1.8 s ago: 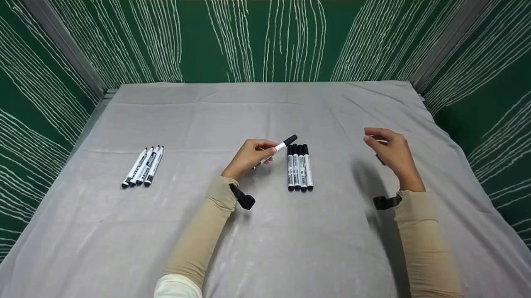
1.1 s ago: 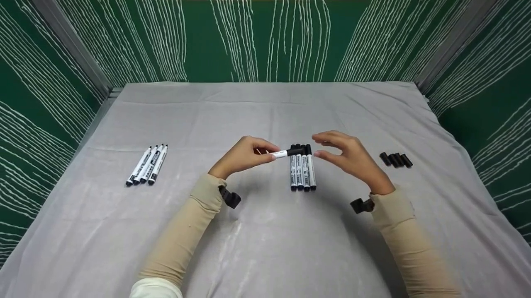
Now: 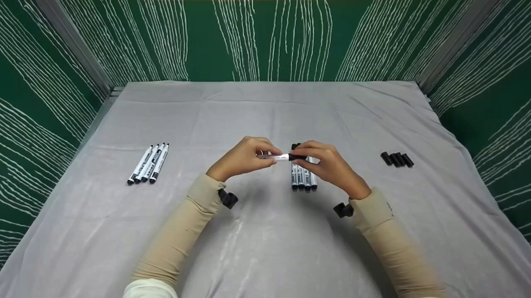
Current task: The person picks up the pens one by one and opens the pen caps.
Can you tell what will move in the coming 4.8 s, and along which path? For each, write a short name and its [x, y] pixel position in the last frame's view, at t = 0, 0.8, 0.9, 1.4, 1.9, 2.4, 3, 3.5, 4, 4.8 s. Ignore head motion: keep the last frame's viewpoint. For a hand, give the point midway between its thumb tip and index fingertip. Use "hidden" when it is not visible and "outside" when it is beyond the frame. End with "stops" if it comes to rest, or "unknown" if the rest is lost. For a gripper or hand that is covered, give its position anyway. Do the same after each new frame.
white marker pen: [276, 157] [275, 158] [275, 158] [276, 158] [275, 158] [275, 158] [270, 159] [264, 155] [243, 145] [179, 141]
black pen cap: [297, 156] [296, 158] [296, 158] [296, 158] [295, 158] [294, 158] [299, 156] [305, 153] [315, 151] [318, 152]
left hand: [289, 157] [288, 158] [288, 159] [288, 159] [288, 158] [288, 158] [284, 159] [276, 155] [255, 143] [190, 138]
right hand: [303, 158] [302, 160] [302, 160] [303, 159] [303, 159] [303, 160] [308, 158] [314, 154] [320, 151] [324, 151]

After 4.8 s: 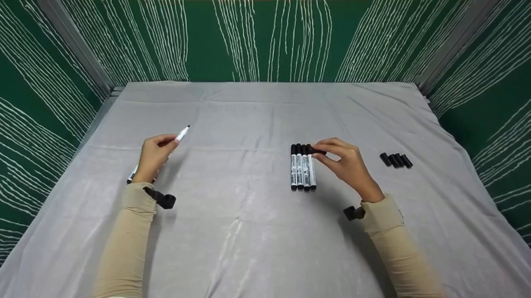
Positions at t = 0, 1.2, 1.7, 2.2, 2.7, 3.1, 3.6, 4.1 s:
white marker pen: [178, 139] [136, 157] [137, 161] stops
black pen cap: [318, 151] [323, 152] [323, 153] [325, 153] [336, 149] [360, 140] [390, 142] [410, 150]
left hand: [190, 137] [146, 153] [146, 158] [145, 158] [143, 154] [149, 147] [185, 141] [218, 145]
right hand: [323, 151] [329, 153] [330, 153] [331, 153] [344, 148] [369, 140] [401, 138] [423, 147]

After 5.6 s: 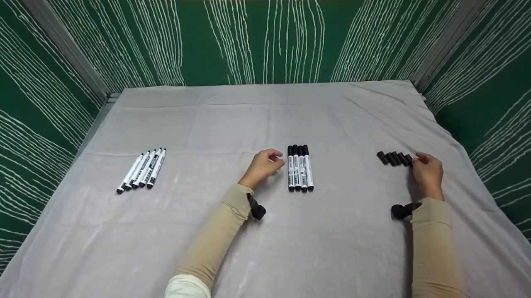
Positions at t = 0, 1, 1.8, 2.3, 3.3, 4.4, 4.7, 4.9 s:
white marker pen: [290, 169] [290, 169] [287, 166] [284, 160] [274, 150] [268, 159] stops
black pen cap: [290, 151] [290, 151] [291, 148] [288, 139] [291, 138] [287, 157] stops
left hand: [294, 158] [301, 165] [297, 164] [296, 158] [285, 148] [279, 157] stops
right hand: [425, 154] [419, 144] [411, 144] [406, 142] [350, 136] [298, 153] [293, 157] [292, 159]

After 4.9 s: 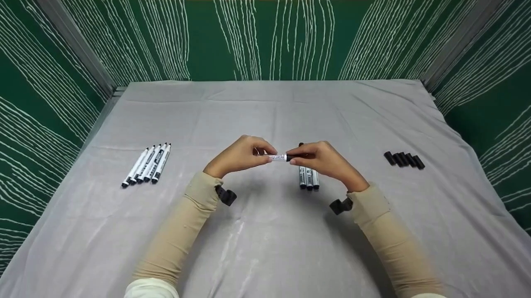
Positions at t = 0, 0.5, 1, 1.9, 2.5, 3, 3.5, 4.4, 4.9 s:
white marker pen: [273, 157] [272, 158] [272, 158] [273, 161] [272, 161] [272, 160] [274, 163] [253, 153] [259, 157]
black pen cap: [293, 157] [291, 158] [289, 159] [290, 160] [289, 160] [291, 158] [292, 162] [307, 155] [315, 152]
left hand: [284, 156] [286, 159] [284, 158] [284, 160] [284, 160] [286, 158] [288, 163] [269, 153] [269, 157]

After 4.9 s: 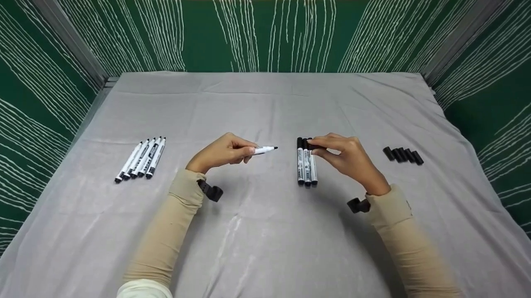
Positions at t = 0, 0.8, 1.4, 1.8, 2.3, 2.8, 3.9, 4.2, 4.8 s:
white marker pen: [257, 151] [249, 145] [225, 137] [204, 138] [183, 141] [168, 145] [165, 149] stops
black pen cap: [315, 147] [321, 142] [337, 137] [346, 137] [351, 140] [360, 138] [380, 142] [385, 147] [386, 152]
left hand: [267, 152] [259, 144] [236, 135] [214, 137] [194, 141] [179, 144] [176, 152] stops
right hand: [321, 147] [328, 142] [345, 136] [354, 137] [359, 139] [368, 137] [391, 141] [395, 146] [397, 153]

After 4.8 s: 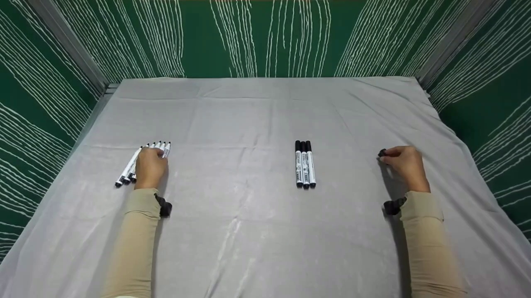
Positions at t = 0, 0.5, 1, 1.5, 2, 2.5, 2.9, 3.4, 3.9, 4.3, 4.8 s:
left hand: [175, 155] [174, 154] [174, 150] [190, 141] [224, 136] [265, 141] [293, 147] [307, 151] [310, 155] stops
right hand: [393, 155] [393, 157] [394, 153] [393, 146] [388, 142] [378, 141] [369, 141] [365, 142] [367, 144] stops

